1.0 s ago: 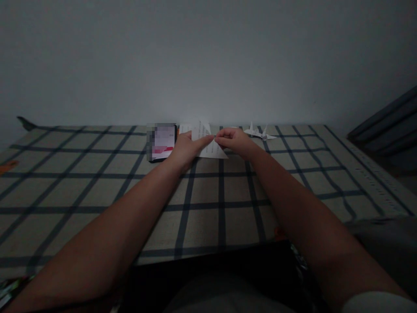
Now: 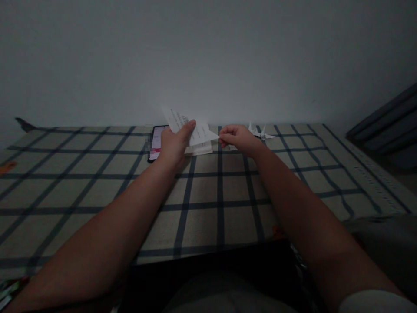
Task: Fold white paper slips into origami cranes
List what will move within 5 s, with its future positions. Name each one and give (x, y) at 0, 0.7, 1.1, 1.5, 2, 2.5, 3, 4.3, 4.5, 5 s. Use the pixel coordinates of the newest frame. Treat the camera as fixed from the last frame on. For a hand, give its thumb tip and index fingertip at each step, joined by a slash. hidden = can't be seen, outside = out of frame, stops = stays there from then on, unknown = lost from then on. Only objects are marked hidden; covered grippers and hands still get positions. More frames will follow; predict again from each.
white printed paper slip: (194, 131) (204, 139) (216, 136) (218, 142) (219, 143) (224, 138) (234, 127) (211, 133) (212, 131) (201, 126)
left hand: (197, 121)/(191, 122) (211, 131)/(207, 128) (203, 125)/(205, 128) (214, 138)/(211, 141) (211, 140)/(211, 145) (208, 142)/(208, 147) (208, 140)/(208, 145) (215, 136)/(212, 129) (220, 141)/(217, 131) (192, 122)/(195, 122)
right hand: (218, 138)/(220, 140) (212, 136)/(217, 138) (222, 119)/(229, 123) (219, 124)/(226, 127) (213, 135)/(215, 136) (217, 126)/(221, 129) (234, 110)/(237, 117) (212, 129)/(221, 137) (213, 126)/(223, 136) (219, 123)/(229, 131)

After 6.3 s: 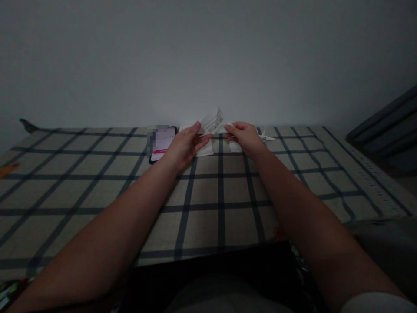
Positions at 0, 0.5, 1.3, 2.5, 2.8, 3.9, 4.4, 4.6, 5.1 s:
white printed paper slip: (212, 124) (212, 123) (213, 124) (209, 133) (214, 137) (209, 136) (207, 128) (207, 126) (211, 131)
left hand: (202, 123)/(204, 127) (205, 128)/(203, 130) (212, 133)/(207, 136) (203, 125)/(198, 134) (204, 131)/(201, 137) (204, 121)/(207, 126) (193, 124)/(199, 122) (192, 124)/(198, 121) (204, 134)/(205, 129)
right hand: (221, 126)/(226, 131) (223, 123)/(228, 118) (217, 128)/(219, 133) (220, 126)/(223, 130) (219, 128)/(222, 125) (209, 145)/(204, 134) (219, 137)/(217, 120) (221, 132)/(226, 111) (226, 131)/(219, 129)

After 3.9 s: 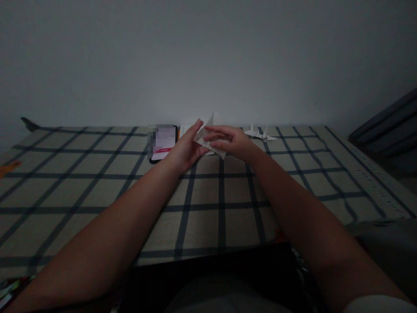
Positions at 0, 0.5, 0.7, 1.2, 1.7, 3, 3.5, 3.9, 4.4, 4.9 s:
white printed paper slip: (210, 136) (207, 127) (207, 125) (211, 131) (209, 128) (213, 130) (215, 150) (217, 150) (218, 150) (213, 144)
left hand: (205, 120)/(208, 125) (193, 123)/(200, 121) (192, 123)/(199, 120) (204, 133)/(206, 128) (200, 134)/(203, 122) (215, 136)/(212, 133) (218, 139)/(215, 140) (217, 140)/(215, 142) (219, 140)/(213, 144) (210, 132)/(205, 136)
right hand: (209, 145)/(204, 134) (219, 136)/(218, 119) (222, 132)/(227, 110) (226, 131)/(220, 128) (220, 133)/(220, 131) (223, 122)/(225, 124) (215, 138)/(218, 139) (215, 134)/(219, 138) (215, 135)/(220, 138) (215, 131)/(218, 135)

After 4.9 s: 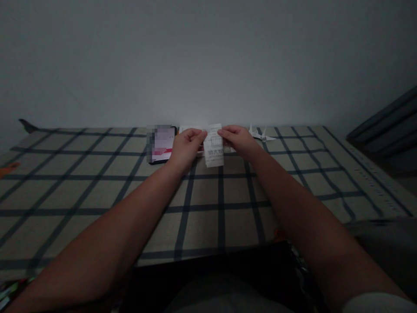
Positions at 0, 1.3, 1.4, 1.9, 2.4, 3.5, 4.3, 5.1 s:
white printed paper slip: (213, 145) (213, 144) (214, 144) (218, 140) (219, 139) (219, 148) (215, 138) (210, 133)
left hand: (210, 133)/(205, 137) (208, 132)/(203, 137) (208, 132)/(203, 136) (219, 143)/(212, 152) (220, 142)/(215, 152) (219, 142)/(215, 151) (215, 140)/(212, 149) (209, 135)/(206, 146)
right hand: (215, 132)/(217, 136) (213, 137)/(219, 142) (213, 136)/(220, 142) (218, 130)/(227, 137) (220, 131)/(227, 136) (217, 130)/(222, 138) (215, 132)/(221, 141) (215, 136)/(218, 142)

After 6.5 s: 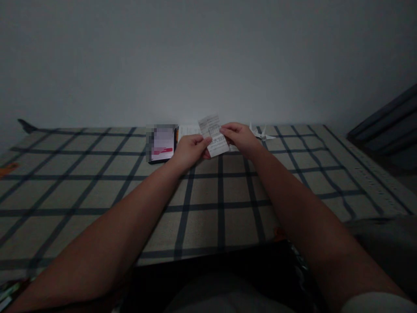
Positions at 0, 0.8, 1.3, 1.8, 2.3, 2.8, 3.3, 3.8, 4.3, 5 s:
white printed paper slip: (213, 136) (217, 145) (211, 139) (213, 142) (213, 142) (212, 141) (212, 142) (211, 137) (208, 140) (208, 145)
left hand: (214, 138)/(209, 149) (218, 143)/(217, 146) (212, 137)/(211, 146) (212, 140)/(210, 152) (212, 141)/(207, 154) (212, 139)/(209, 151) (211, 140)/(208, 152) (214, 137)/(213, 140) (215, 139)/(211, 136) (212, 146)/(209, 141)
right hand: (217, 131)/(218, 132) (216, 133)/(218, 135) (217, 133)/(219, 134) (219, 136)/(221, 137) (220, 139)/(219, 140) (219, 137)/(220, 138) (219, 139)/(219, 139) (217, 136)/(220, 137) (214, 139)/(218, 141) (214, 145)/(216, 146)

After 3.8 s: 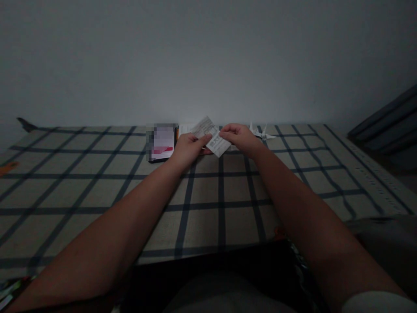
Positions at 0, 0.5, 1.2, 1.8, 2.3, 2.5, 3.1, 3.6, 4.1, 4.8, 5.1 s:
white printed paper slip: (211, 136) (208, 139) (208, 144) (207, 144) (207, 145) (207, 145) (206, 143) (206, 138) stops
left hand: (214, 136)/(213, 139) (215, 138)/(211, 135) (212, 145)/(210, 140) (212, 146)/(210, 143) (213, 146)/(211, 140) (213, 145)/(211, 140) (212, 145)/(210, 139) (216, 141)/(213, 140) stops
right hand: (218, 135)/(220, 136) (215, 138)/(218, 140) (215, 144)/(217, 145) (217, 147)/(218, 148) (217, 146)/(219, 148) (216, 147)/(217, 148) (217, 147)/(218, 149) (216, 141)/(219, 144) (218, 145)/(219, 148) stops

